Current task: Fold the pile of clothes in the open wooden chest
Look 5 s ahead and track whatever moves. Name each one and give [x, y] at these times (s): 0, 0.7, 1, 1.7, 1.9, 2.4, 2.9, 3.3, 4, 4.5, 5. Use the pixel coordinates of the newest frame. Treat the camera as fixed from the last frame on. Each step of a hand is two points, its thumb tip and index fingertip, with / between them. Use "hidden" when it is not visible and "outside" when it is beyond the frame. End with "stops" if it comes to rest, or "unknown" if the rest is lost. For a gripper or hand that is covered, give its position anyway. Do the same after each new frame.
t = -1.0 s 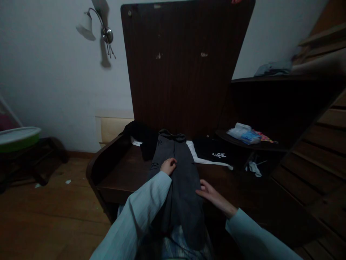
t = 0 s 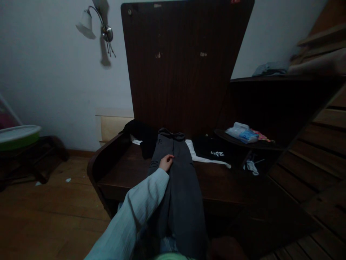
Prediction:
gray printed T-shirt: [177, 182] [172, 177] [173, 176] [174, 169] [174, 169] [174, 168] stops
left hand: [171, 160]/[174, 158] [159, 159]/[155, 155] [164, 156]/[162, 155] unknown
right hand: [208, 250]/[211, 256] [188, 163]/[190, 161] [184, 161]/[181, 158] [186, 159]/[189, 148] [187, 177]/[186, 165] [193, 194]/[191, 185] [201, 197]/[196, 194] [202, 196]/[199, 192] [207, 197]/[204, 195] [208, 197]/[203, 196] [186, 198]/[184, 190]

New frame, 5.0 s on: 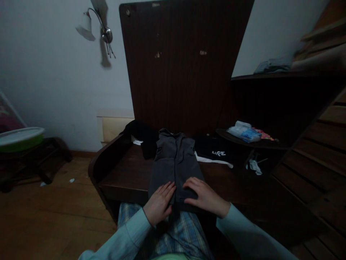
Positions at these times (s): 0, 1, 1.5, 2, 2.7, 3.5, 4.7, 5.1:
left hand: [169, 207]/[178, 187] [178, 204]/[185, 190] [172, 203]/[179, 196] [172, 206]/[180, 193] [181, 207]/[185, 196] [188, 207]/[192, 199] [175, 202]/[183, 191] [175, 206]/[184, 191]
right hand: [187, 198]/[185, 190] [181, 177]/[179, 177] [174, 164]/[175, 165] [177, 162]/[175, 163] [180, 164]/[177, 164] [178, 164]/[175, 164] [178, 162]/[177, 154] [173, 165]/[172, 161]

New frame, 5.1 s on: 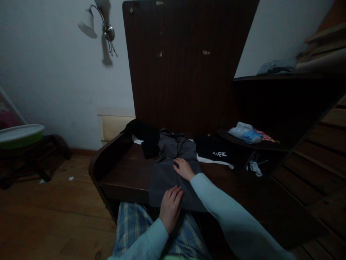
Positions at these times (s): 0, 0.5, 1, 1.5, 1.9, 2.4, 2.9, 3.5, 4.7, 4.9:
gray printed T-shirt: [174, 170] [177, 171] [177, 170] [178, 181] [178, 161] [177, 159] stops
left hand: [175, 206]/[184, 191] [151, 213]/[154, 193] [147, 200]/[155, 194] [145, 226]/[152, 217] [160, 151]/[160, 153] [159, 155]/[159, 150] [157, 156]/[160, 151] [157, 157]/[158, 152] stops
right hand: [174, 165]/[172, 161] [201, 196]/[197, 181] [210, 210]/[202, 202] [231, 228]/[219, 223] [200, 154]/[198, 154] [196, 160]/[200, 160] [198, 158]/[195, 156] [197, 159]/[193, 157] [200, 159]/[198, 158] [200, 159]/[197, 159]

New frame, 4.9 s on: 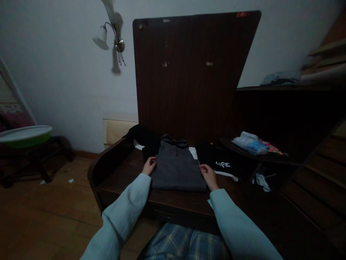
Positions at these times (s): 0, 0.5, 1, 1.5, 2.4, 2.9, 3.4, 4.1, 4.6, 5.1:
gray printed T-shirt: [177, 165] [177, 165] [176, 166] [176, 168] [175, 168] [175, 180] [175, 187] [176, 181] [173, 163] [173, 162]
left hand: [156, 163]/[155, 159] [155, 161]/[154, 156] [152, 180]/[152, 171] [150, 182]/[154, 179] [151, 186]/[155, 184] [146, 205]/[150, 203] [140, 215]/[157, 199] [146, 188]/[149, 182] [151, 149]/[151, 148] [155, 161]/[155, 155]
right hand: [201, 168]/[199, 168] [200, 167]/[200, 168] [202, 189]/[200, 179] [206, 191]/[202, 189] [203, 195]/[197, 192] [217, 215]/[208, 212] [214, 224]/[200, 207] [214, 188]/[209, 187] [190, 155]/[192, 153] [191, 166]/[194, 166]

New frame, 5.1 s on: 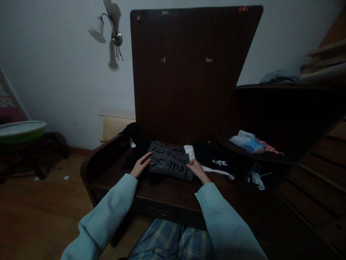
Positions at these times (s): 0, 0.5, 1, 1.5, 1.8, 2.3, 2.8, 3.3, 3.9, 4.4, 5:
gray printed T-shirt: [170, 160] [171, 160] [170, 159] [170, 159] [169, 159] [170, 159] [168, 157] [171, 153] [180, 133] [183, 167] [164, 176]
left hand: [151, 159]/[152, 153] [152, 157]/[153, 155] [148, 161]/[147, 165] [149, 162]/[148, 164] [148, 161]/[147, 163] [148, 161]/[146, 166] [153, 156]/[152, 162] [165, 163]/[168, 163] [160, 163]/[162, 157] [153, 159]/[157, 154] [147, 157]/[147, 160]
right hand: [188, 165]/[190, 165] [187, 160]/[188, 158] [190, 168]/[190, 170] [188, 168]/[188, 163] [189, 167]/[190, 163] [188, 169]/[192, 160] [189, 171]/[186, 165] [173, 162]/[171, 153] [192, 125]/[191, 126] unknown

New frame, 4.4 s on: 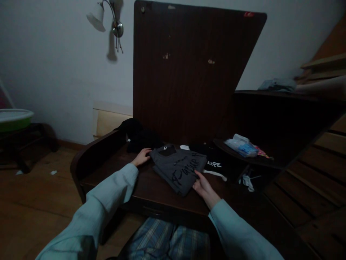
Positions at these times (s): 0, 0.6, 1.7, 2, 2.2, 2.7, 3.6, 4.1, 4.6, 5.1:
gray printed T-shirt: [178, 168] [160, 175] [161, 178] [159, 181] [160, 182] [159, 182] [159, 183] [159, 185] [160, 185] [160, 190]
left hand: [149, 158]/[153, 153] [143, 155]/[143, 158] [140, 172]/[143, 165] [139, 176]/[141, 172] [137, 175]/[138, 175] [136, 177]/[137, 171] [139, 175]/[139, 176] [134, 173]/[132, 173] [135, 173]/[136, 172] [137, 171]/[137, 167]

